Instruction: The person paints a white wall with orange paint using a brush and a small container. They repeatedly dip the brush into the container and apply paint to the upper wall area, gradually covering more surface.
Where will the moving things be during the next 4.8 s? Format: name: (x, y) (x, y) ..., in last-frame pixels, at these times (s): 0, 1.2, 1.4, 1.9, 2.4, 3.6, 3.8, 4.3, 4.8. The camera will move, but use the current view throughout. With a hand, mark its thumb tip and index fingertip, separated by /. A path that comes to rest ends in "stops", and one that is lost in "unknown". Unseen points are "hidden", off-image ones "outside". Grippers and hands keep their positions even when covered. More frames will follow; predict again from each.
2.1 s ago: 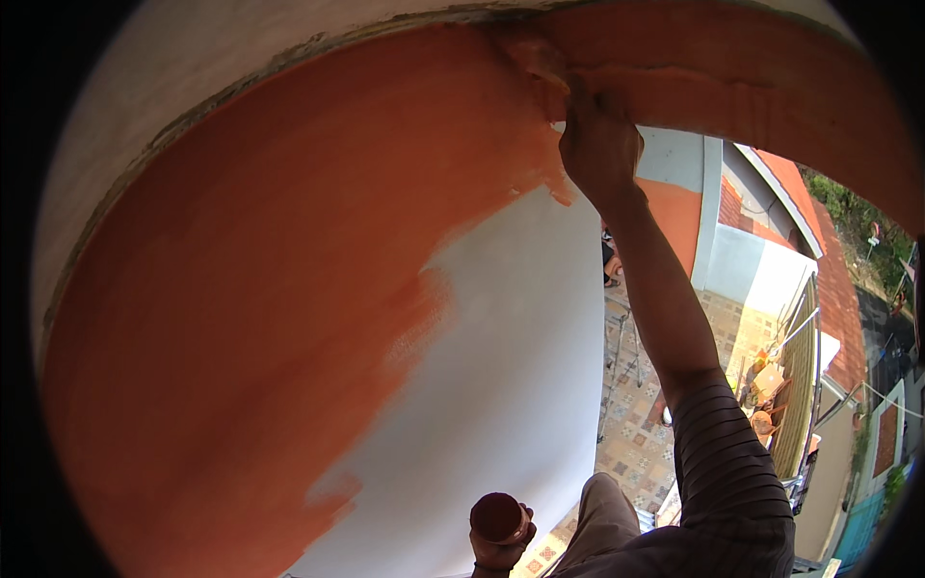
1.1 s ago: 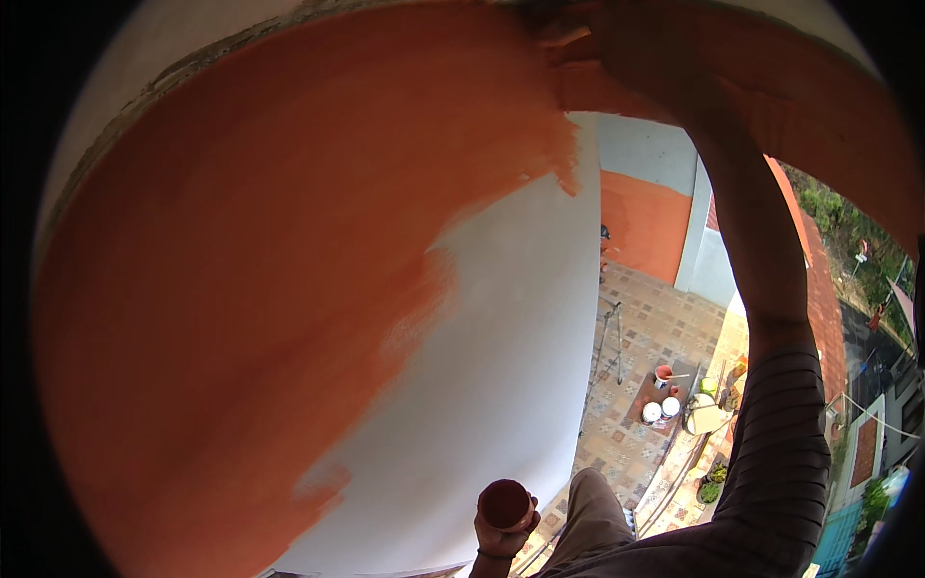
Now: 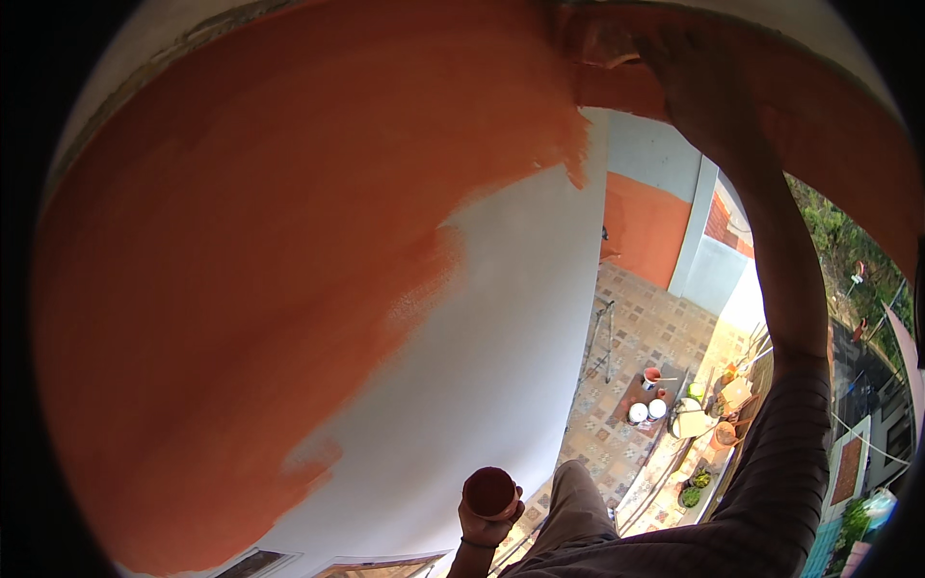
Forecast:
paintbrush with orange-tipped handle: (630, 48) (600, 25) (600, 25) (604, 28) (594, 25) (627, 46) (625, 38) (609, 39) (614, 41)
right hand: (683, 77)/(639, 30) (625, 36)/(628, 25) (613, 29)/(611, 25) (613, 34)/(609, 36) (610, 40)/(616, 35) (652, 56)/(631, 35) (655, 57)/(635, 40) (648, 71)/(621, 50) (653, 65)/(626, 39)

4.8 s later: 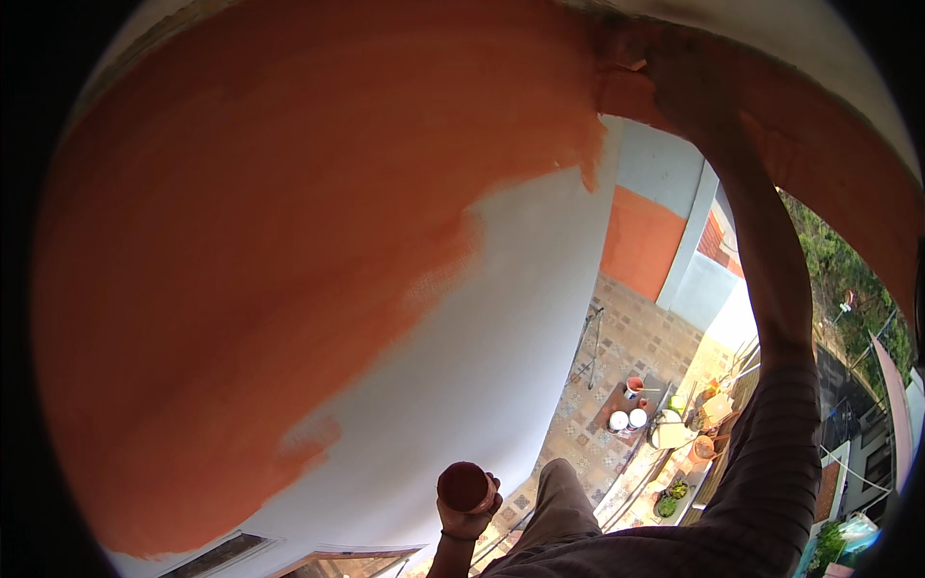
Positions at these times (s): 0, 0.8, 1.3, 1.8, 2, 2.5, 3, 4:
paintbrush with orange-tipped handle: (639, 55) (640, 48) (640, 47) (638, 44) (638, 44) (651, 56) (623, 216) (560, 21)
small round paint container: (464, 487) (463, 488) (460, 489) (458, 491) (457, 493) (455, 494) (439, 498) (431, 507)
left hand: (447, 476)/(472, 471) (444, 478)/(470, 471) (442, 478)/(468, 474) (439, 478)/(464, 474) (437, 480)/(464, 477) (436, 481)/(462, 477) (424, 487)/(447, 483) (419, 495)/(440, 485)
right hand: (673, 81)/(650, 55) (671, 71)/(652, 57) (671, 65)/(655, 50) (665, 61)/(651, 50) (669, 68)/(647, 56) (684, 81)/(658, 51) (636, 241)/(613, 243) (585, 9)/(580, 9)

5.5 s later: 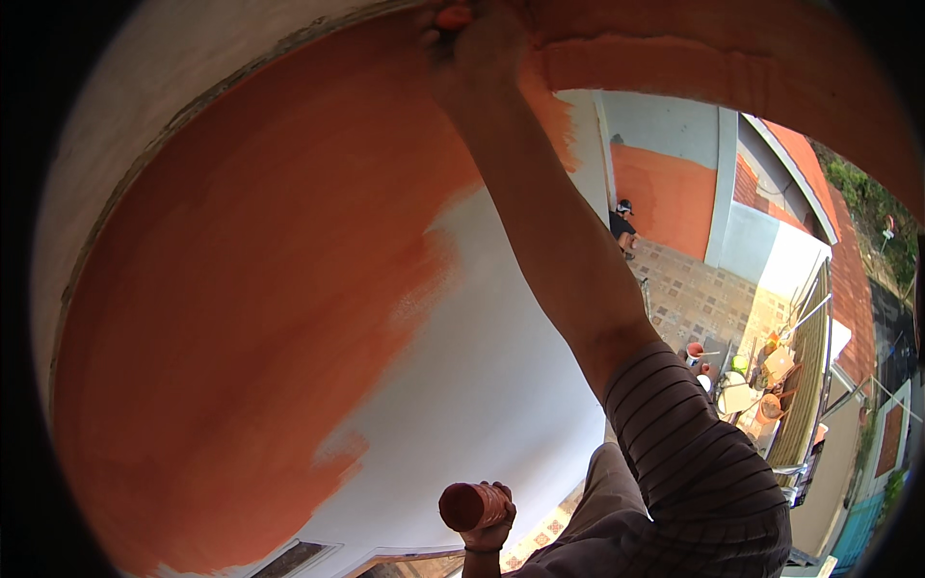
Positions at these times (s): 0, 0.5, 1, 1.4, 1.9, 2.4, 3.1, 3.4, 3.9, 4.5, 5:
paintbrush with orange-tipped handle: (455, 19) (461, 19) (465, 19) (543, 115) (579, 107) (540, 25) (538, 26) (533, 25) (549, 37) (608, 306) (599, 336)
right hand: outside outside outside (547, 117)/(525, 132) (603, 144)/(599, 111) (569, 37)/(548, 21) (575, 33)/(542, 14) (578, 34)/(548, 11) (575, 48)/(546, 26) (613, 328)/(622, 302) (595, 365)/(593, 339)

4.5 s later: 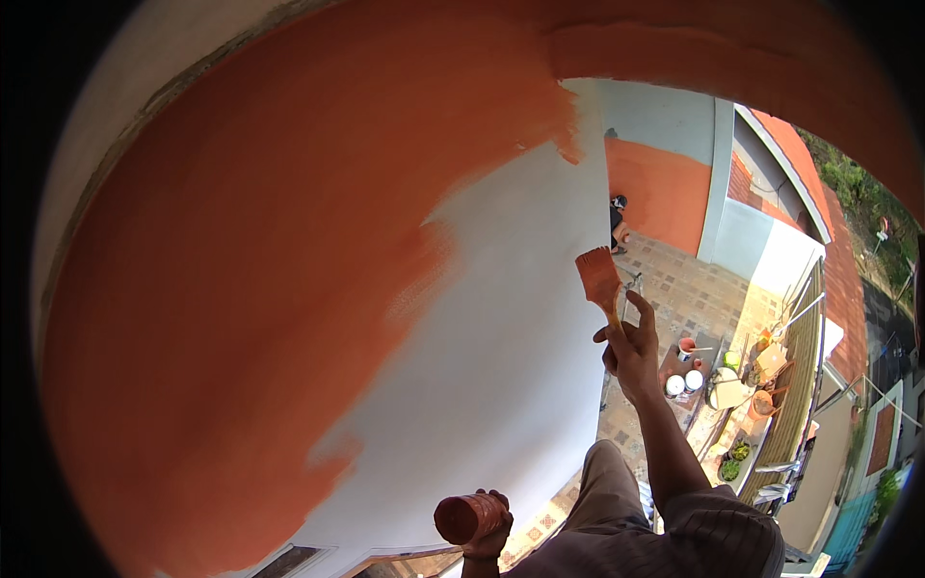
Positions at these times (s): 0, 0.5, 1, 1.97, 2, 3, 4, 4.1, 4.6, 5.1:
paintbrush with orange-tipped handle: (608, 305) (599, 337) (656, 333) (555, 459) (553, 458) (538, 466) (550, 443) (551, 438) (550, 451) (534, 454)
small round paint container: (467, 519) (470, 511) (476, 510) (512, 483) (513, 482) (523, 477) (517, 473) stops
left hand: (458, 504)/(474, 493) (460, 499)/(479, 490) (456, 499)/(487, 486) (477, 473)/(504, 457) (478, 473)/(505, 456) (479, 468)/(511, 452) (481, 466)/(506, 449) (481, 465)/(506, 447) (478, 464)/(505, 448) (485, 465)/(510, 455)
right hand: (614, 328)/(623, 301) (595, 367)/(593, 340) (704, 320)/(671, 323) (573, 439)/(571, 432) (569, 441)/(569, 434) (520, 480)/(525, 462) (552, 430)/(561, 431) (559, 419)/(565, 422) (545, 449)/(554, 441) (512, 460)/(534, 453)

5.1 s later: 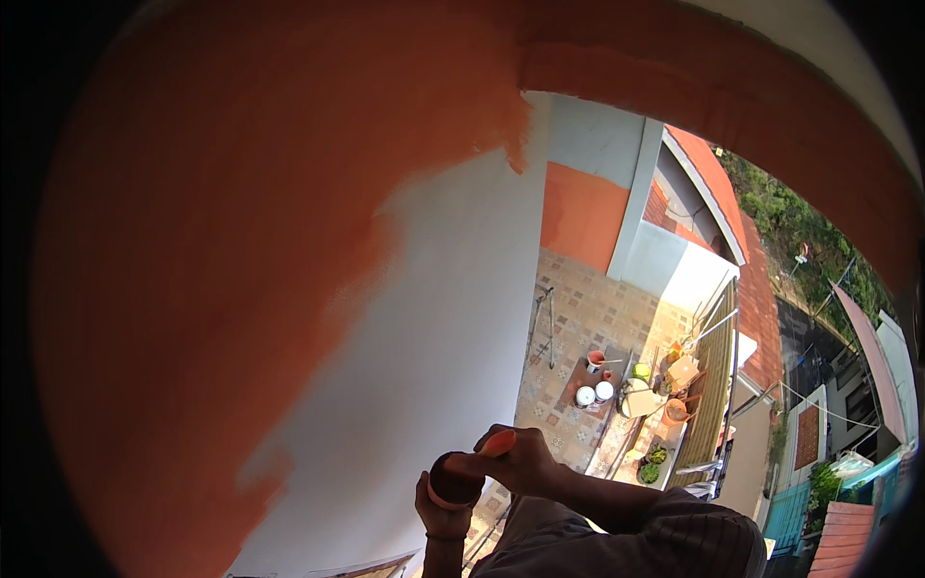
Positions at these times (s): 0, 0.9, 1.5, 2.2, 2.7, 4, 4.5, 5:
paintbrush with orange-tipped handle: (480, 455) (476, 449) (469, 476) (478, 475) (498, 445) (613, 29) (590, 17) (593, 21)
left hand: (421, 471)/(447, 460) (425, 473)/(446, 462) (419, 475)/(446, 459) (418, 473)/(442, 456) (411, 467)/(433, 449) (433, 486)/(456, 476) (424, 482)/(450, 472) (420, 484)/(445, 474)
right hand: (461, 462)/(479, 455) (458, 454)/(481, 446) (457, 490)/(471, 472) (466, 482)/(478, 469) (505, 441)/(506, 426) (589, 25)/(603, 16) (569, 14)/(577, 10) (574, 17)/(584, 16)

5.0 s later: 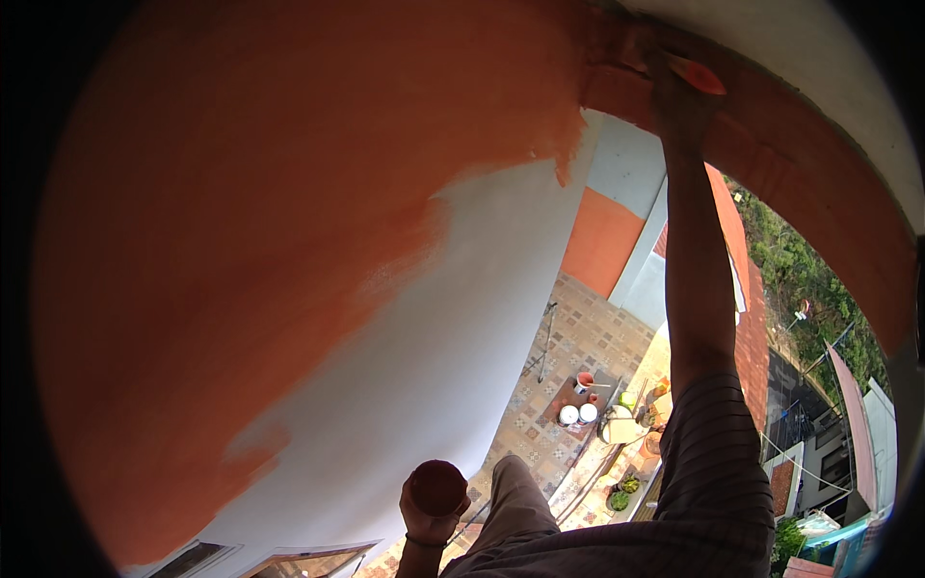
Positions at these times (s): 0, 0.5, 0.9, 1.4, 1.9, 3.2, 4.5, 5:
paintbrush with orange-tipped handle: (662, 58) (695, 76) (733, 97) (679, 69) (742, 102) (785, 174) (672, 69) (627, 54)
small round paint container: (435, 490) (423, 486) (421, 486) (419, 485) (420, 484) (422, 483) (407, 486) (403, 489)
left hand: (408, 475)/(435, 468) (396, 475)/(424, 466) (395, 476)/(423, 468) (396, 474)/(418, 466) (396, 473)/(420, 466) (396, 471)/(426, 464) (390, 478)/(407, 471) (385, 479)/(403, 473)
right hand: (647, 50)/(654, 50) (677, 65)/(689, 67) (719, 95)/(734, 98) (668, 63)/(673, 55) (721, 84)/(734, 89) (779, 154)/(786, 144) (680, 65)/(686, 66) (623, 48)/(627, 27)

